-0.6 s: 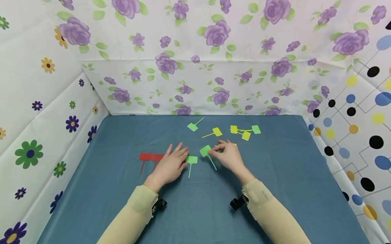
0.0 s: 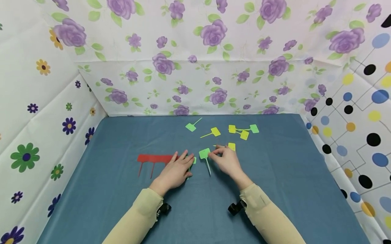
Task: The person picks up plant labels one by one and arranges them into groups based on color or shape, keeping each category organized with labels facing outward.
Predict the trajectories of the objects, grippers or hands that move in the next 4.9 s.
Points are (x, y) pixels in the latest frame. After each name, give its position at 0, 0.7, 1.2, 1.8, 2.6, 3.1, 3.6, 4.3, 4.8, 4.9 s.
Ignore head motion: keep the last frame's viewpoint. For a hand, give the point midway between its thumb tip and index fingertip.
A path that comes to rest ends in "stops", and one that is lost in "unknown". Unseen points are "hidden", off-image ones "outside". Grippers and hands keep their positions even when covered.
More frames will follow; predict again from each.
right hand: (207, 153) (205, 158) (205, 163) (205, 164) (206, 164) (207, 161) (206, 149) (188, 131) stops

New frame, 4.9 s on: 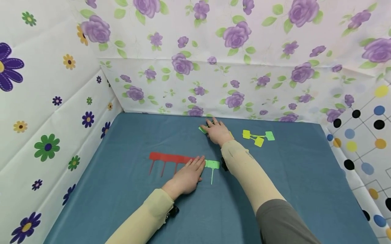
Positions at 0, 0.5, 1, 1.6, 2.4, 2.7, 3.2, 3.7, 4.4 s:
green plant label: (203, 129) (202, 129) (203, 129) (209, 133) stops
right hand: (202, 130) (201, 130) (201, 129) (207, 129) (213, 132) (210, 132) (206, 132) stops

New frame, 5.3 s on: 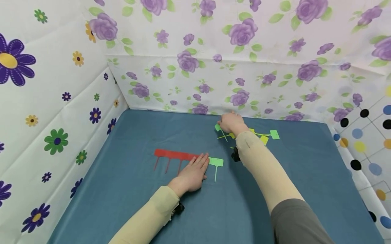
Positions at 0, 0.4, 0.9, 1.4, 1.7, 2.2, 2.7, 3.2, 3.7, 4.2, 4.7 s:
green plant label: (218, 127) (227, 133) (234, 147) (239, 156) (239, 159) (237, 162) (232, 164) stops
left hand: (207, 166) (207, 166) (208, 166) (208, 165) (208, 164) (209, 162) (216, 163) (219, 165) unknown
right hand: (217, 122) (225, 127) (234, 141) (238, 151) (239, 154) (236, 158) (231, 160) stops

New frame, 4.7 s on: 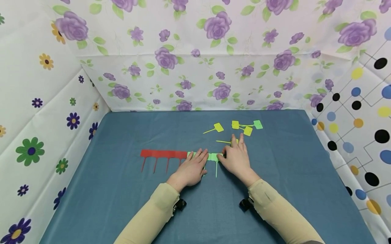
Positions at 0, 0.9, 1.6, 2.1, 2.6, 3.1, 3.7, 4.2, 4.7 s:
right hand: (218, 154) (218, 155) (217, 154) (234, 137) (258, 128) (258, 127) (254, 123) stops

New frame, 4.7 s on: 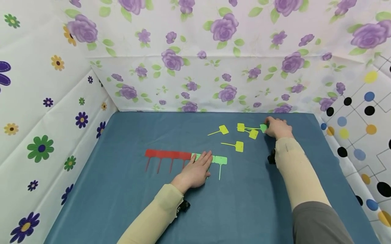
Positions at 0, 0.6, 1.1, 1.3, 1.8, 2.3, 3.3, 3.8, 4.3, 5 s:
green plant label: (263, 128) (268, 133) (272, 132) (274, 131) (271, 135) (266, 139) (257, 145) (249, 153) (241, 159) (240, 160)
right hand: (261, 127) (267, 133) (270, 132) (270, 132) (268, 135) (265, 137) (258, 143) (251, 150) (244, 156) (242, 155)

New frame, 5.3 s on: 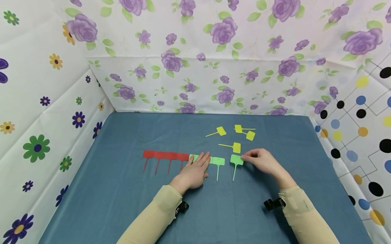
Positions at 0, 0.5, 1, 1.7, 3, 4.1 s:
right hand: (238, 156) (235, 159) (233, 161) (233, 160) (233, 158) (231, 140)

